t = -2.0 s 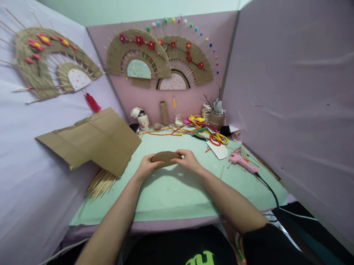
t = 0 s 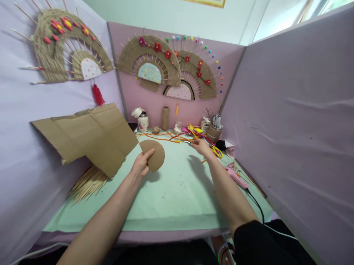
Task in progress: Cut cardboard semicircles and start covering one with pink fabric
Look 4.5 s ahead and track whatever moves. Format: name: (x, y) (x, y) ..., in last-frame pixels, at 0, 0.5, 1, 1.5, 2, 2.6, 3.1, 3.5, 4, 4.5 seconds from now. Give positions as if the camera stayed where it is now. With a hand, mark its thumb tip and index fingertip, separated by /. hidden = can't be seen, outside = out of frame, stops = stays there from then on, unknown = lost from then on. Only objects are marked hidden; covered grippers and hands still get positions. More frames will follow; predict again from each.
brown cardboard semicircle: (154, 154) (154, 156) (151, 155) (147, 154) (146, 155) (148, 155) (149, 156) stops
brown cardboard semicircle: (154, 154) (154, 156) (151, 155) (147, 154) (146, 155) (148, 155) (149, 156) stops
scissors with red and yellow handles: (213, 149) (211, 151) (207, 152) (167, 158) (164, 164) (164, 165) (165, 166) (169, 163) stops
left hand: (155, 149)/(153, 147) (155, 152)/(154, 149) (151, 150)/(150, 148) (147, 148)/(146, 146) (147, 148)/(145, 146) (148, 149)/(147, 148) (149, 150)/(148, 148) (150, 150)/(149, 148) (152, 152)/(151, 150) (152, 153)/(151, 150)

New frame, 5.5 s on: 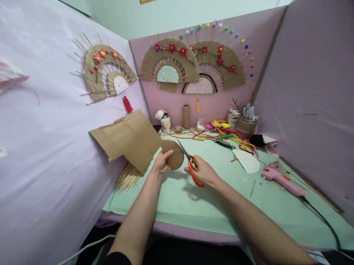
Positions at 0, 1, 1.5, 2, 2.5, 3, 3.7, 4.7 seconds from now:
brown cardboard semicircle: (174, 154) (175, 154) (176, 152) (174, 150) (177, 155) (182, 158) (183, 157) (177, 154)
brown cardboard semicircle: (174, 154) (175, 154) (176, 152) (173, 150) (177, 155) (182, 158) (201, 144) (193, 176)
scissors with red and yellow handles: (190, 162) (195, 159) (197, 156) (201, 154) (212, 151) (217, 155) (217, 155) (213, 151)
left hand: (174, 150)/(173, 146) (174, 152)/(174, 148) (178, 150)/(175, 147) (175, 148)/(171, 145) (175, 148)/(175, 149) (171, 148)/(182, 150) (168, 149)/(179, 149) (177, 152)/(179, 151)
right hand: (186, 168)/(192, 165) (191, 158)/(197, 165) (188, 161)/(196, 160) (203, 159)/(206, 159) (213, 152)/(216, 151) (182, 166)/(188, 150) (200, 150)/(209, 142) (211, 157)/(211, 147)

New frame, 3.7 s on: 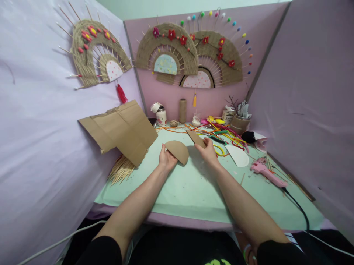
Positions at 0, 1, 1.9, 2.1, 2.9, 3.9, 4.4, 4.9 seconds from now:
brown cardboard semicircle: (178, 151) (172, 148) (167, 146) stops
brown cardboard semicircle: (196, 138) (187, 170) stops
scissors with red and yellow handles: (216, 149) (208, 145) stops
white paper semicircle: (238, 156) (238, 156) (234, 147) (233, 145) (208, 129) stops
clear plastic protractor: hidden hidden hidden hidden (231, 150) (209, 158) (210, 164) (210, 164)
left hand: (163, 142)/(174, 143) (172, 146)/(174, 145) (174, 149)/(176, 143) (174, 149)/(176, 144) (176, 149)/(179, 147) (178, 152)/(180, 150) (181, 154)/(183, 153) (182, 155)/(185, 155)
right hand: (195, 144)/(204, 137) (205, 151)/(206, 141) unknown

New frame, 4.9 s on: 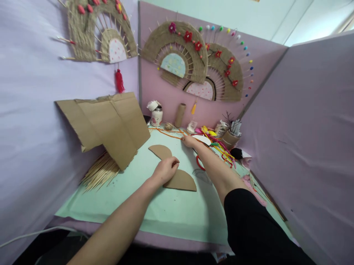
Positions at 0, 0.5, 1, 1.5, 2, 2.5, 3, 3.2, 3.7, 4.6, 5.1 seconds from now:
clear plastic ruler: hidden hidden (182, 130) (188, 154) (185, 154) (185, 153) (185, 160) (182, 174) (177, 188) (180, 189) (180, 190)
left hand: (177, 164)/(180, 163) (176, 164)/(179, 164) (169, 154)/(168, 149) (177, 156)/(176, 153) (175, 155)/(174, 153) (174, 154)/(174, 153) (179, 159)/(177, 156) (170, 161)/(169, 158) (177, 208)/(180, 202) (179, 208)/(178, 197) (178, 207)/(178, 197)

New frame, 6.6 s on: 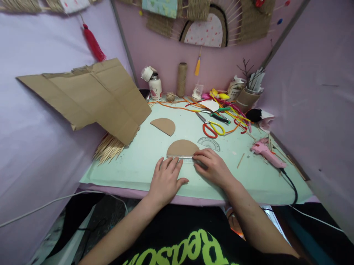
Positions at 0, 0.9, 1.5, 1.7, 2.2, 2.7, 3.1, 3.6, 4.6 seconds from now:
left hand: (186, 176)/(183, 161) (192, 180)/(185, 158) (194, 178)/(186, 157) (197, 178)/(190, 156) (203, 180)/(193, 157) (202, 181)/(193, 157) (201, 180)/(193, 157) (200, 182)/(193, 159) (198, 179)/(193, 159)
right hand: (196, 162)/(191, 159) (203, 162)/(201, 156) (206, 162)/(205, 158) (205, 162)/(204, 158) (205, 162)/(204, 158) (204, 161)/(203, 159) (203, 161)/(203, 159) (204, 161)/(203, 158) (224, 117)/(221, 120)

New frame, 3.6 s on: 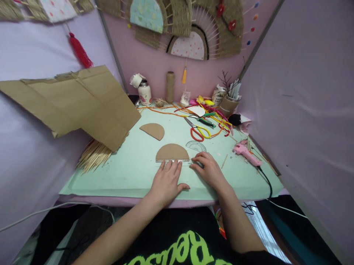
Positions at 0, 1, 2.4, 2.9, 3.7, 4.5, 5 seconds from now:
pencil with red end: hidden hidden (206, 139) (200, 133) (198, 151) stops
right hand: (191, 163)/(191, 161) (208, 122)/(206, 125) (201, 134)/(200, 131) (193, 134)/(194, 139) (192, 156)/(189, 149) stops

